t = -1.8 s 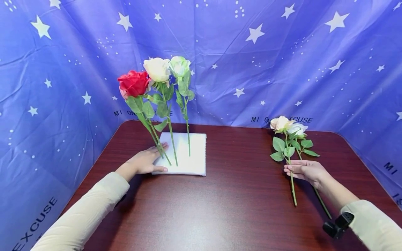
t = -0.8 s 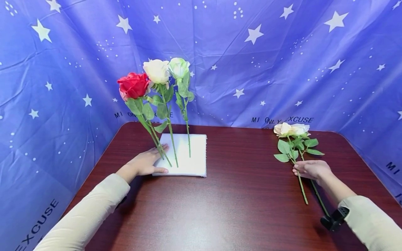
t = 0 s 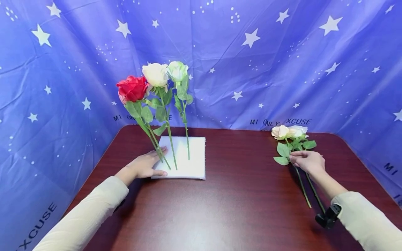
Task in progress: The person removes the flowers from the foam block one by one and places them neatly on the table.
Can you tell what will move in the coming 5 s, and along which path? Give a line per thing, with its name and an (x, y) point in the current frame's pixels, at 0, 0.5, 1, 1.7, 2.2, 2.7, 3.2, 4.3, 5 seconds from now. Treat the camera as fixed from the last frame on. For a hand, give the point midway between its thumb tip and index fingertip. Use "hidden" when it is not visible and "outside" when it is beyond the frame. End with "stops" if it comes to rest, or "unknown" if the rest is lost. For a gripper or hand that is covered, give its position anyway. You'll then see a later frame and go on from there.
pale green rose: (184, 112) (184, 112) (184, 112) (184, 112) (184, 112) (184, 112) (186, 110) (205, 113) (208, 113)
right hand: (294, 157) (267, 150) (239, 145) (208, 143) (194, 142) (190, 138) (189, 139) (195, 142) (197, 139)

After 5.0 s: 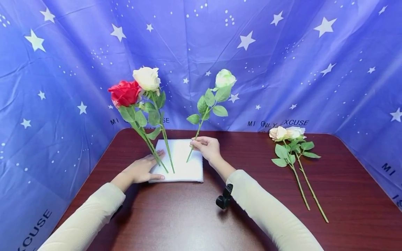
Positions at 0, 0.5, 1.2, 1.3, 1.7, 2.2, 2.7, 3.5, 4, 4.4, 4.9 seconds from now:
pale green rose: (205, 115) (204, 114) (202, 114) (202, 114) (209, 119) (215, 125) (221, 130) (228, 136) (237, 141) (245, 145) (255, 150)
right hand: (194, 141) (195, 140) (196, 140) (197, 142) (206, 144) (216, 147) (223, 153) (231, 159) (240, 163) (248, 165) (260, 168)

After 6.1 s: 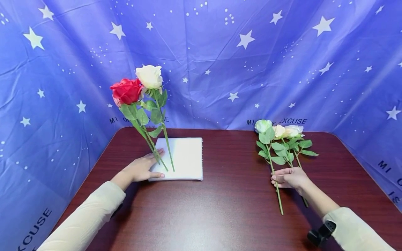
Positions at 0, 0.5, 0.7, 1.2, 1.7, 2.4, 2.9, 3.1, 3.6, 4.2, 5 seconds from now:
right hand: (274, 179) (278, 179) (277, 178) (279, 174) (284, 177) (281, 169) (276, 177) (279, 176) (277, 176) (278, 170) (257, 153)

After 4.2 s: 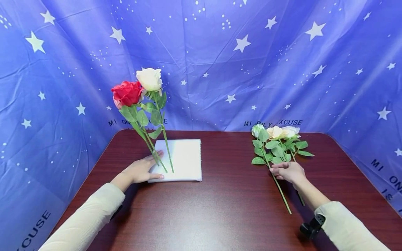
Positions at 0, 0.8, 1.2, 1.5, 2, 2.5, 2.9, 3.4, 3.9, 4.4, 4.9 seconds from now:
cream white rose: (162, 120) (162, 120) (162, 120) (162, 120) (162, 120) (162, 120) (162, 120) (162, 120) (172, 120) (172, 120) (168, 119)
right hand: (275, 170) (254, 153) (239, 149) (225, 148) (201, 149) (183, 150) (173, 152) (170, 154) (174, 154) stops

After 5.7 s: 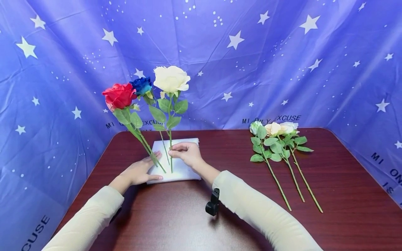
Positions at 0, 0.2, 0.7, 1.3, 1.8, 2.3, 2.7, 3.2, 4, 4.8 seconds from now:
cream white rose: (170, 120) (172, 118) (179, 126) (191, 131) (194, 131) (202, 136) (208, 137) (216, 136) (232, 141) (242, 151)
right hand: (172, 151) (173, 150) (179, 151) (193, 153) (202, 158) (209, 160) (212, 160) (220, 158) (237, 162) (251, 169)

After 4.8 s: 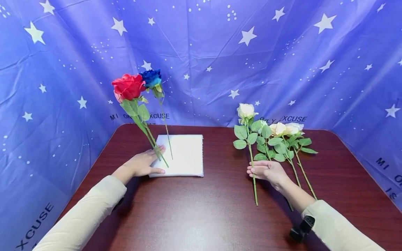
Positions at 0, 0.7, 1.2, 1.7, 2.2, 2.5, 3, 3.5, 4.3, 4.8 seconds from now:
cream white rose: (250, 150) (260, 161) (260, 161) (257, 157) stops
red rose: (143, 119) (143, 119) (143, 119) (143, 119) (143, 119) (143, 119) (143, 119) (143, 119) (174, 126) (181, 124)
right hand: (255, 168) (266, 175) (268, 172) (260, 159) (224, 148) (203, 144) (173, 145) (159, 153) (170, 152) (174, 149)

